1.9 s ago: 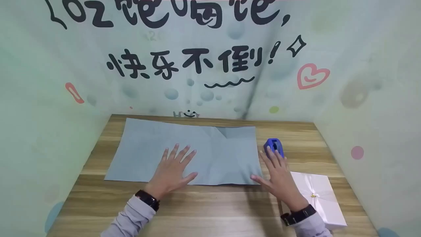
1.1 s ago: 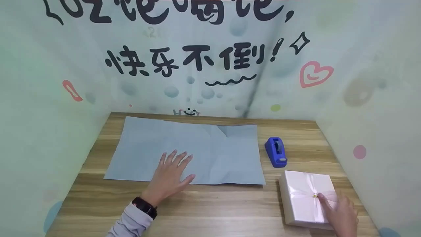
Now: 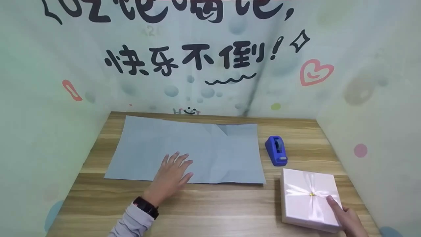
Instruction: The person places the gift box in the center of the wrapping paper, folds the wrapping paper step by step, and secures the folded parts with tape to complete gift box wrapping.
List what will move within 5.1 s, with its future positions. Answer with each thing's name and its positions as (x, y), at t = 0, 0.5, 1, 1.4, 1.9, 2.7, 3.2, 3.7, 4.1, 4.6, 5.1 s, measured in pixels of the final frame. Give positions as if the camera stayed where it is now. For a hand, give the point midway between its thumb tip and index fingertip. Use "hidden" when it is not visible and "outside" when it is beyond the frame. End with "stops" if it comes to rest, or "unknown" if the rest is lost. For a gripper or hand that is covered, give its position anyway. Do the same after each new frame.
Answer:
pale pink gift box with ribbon: (310, 198) (308, 191) (281, 172) (253, 177) (242, 176) (190, 139) (191, 142) stops
left hand: (191, 163) (196, 166) (210, 168) (219, 177) (214, 176) (167, 141) (170, 141) (172, 143) (152, 143) (115, 157) (112, 162)
right hand: (332, 200) (325, 188) (302, 170) (274, 171) (265, 171) (280, 190) (280, 194) (275, 192) (271, 177) (259, 167) (254, 169)

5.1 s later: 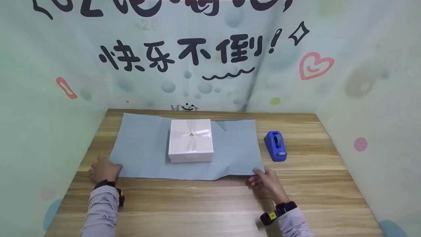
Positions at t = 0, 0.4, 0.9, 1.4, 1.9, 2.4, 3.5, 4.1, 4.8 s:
pale pink gift box with ribbon: (191, 140) (191, 140) (191, 140) (200, 148) (221, 167) (222, 168) (222, 168) (214, 167) (204, 166)
blue wrapping paper: (187, 149) (187, 149) (188, 148) (196, 156) (216, 174) (216, 178) (213, 177) (200, 177) (204, 176)
left hand: (110, 159) (111, 161) (110, 150) (116, 161) (130, 186) (176, 177) (205, 174) (209, 165) (208, 165)
right hand: (252, 164) (253, 166) (259, 167) (272, 176) (299, 195) (298, 193) (288, 185) (228, 190) unknown

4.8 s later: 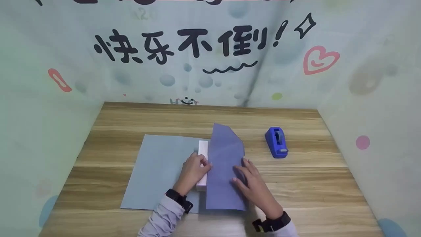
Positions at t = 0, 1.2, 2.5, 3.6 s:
left hand: (208, 162) (212, 153) (205, 155) (133, 179)

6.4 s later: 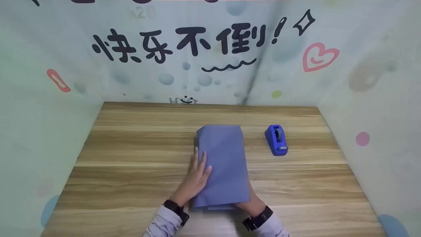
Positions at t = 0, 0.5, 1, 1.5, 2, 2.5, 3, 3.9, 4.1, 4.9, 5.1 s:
left hand: (207, 154) (208, 155) (212, 159) (220, 170) (221, 213) (217, 202) (214, 199) unknown

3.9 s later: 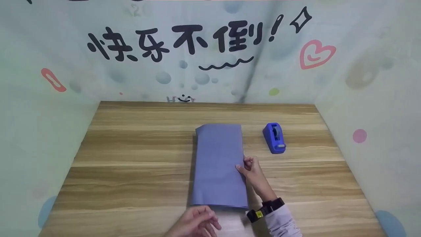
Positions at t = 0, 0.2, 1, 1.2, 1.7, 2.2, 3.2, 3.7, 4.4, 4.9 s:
piece of clear tape: hidden hidden hidden hidden hidden hidden (280, 137) (280, 147) (281, 152) (279, 156)
right hand: (239, 159) (239, 156) (239, 155) (239, 155) (239, 156) (281, 139) (281, 134) (284, 140) (287, 147) (286, 149)

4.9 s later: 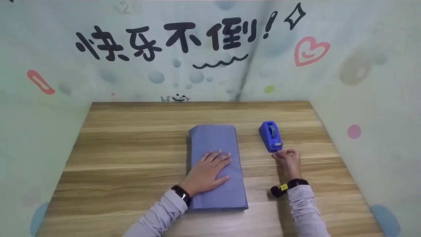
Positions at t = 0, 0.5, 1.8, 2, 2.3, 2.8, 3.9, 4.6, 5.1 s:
piece of clear tape: (275, 154) (243, 157) (236, 159) (236, 159) hidden hidden hidden hidden hidden
left hand: (230, 163) (230, 164) (230, 163) (228, 166) (214, 170) (202, 163) (199, 162) (198, 164) (207, 165)
right hand: (282, 147) (245, 148) (237, 156) (238, 156) (233, 160) (230, 162) (232, 164) stops

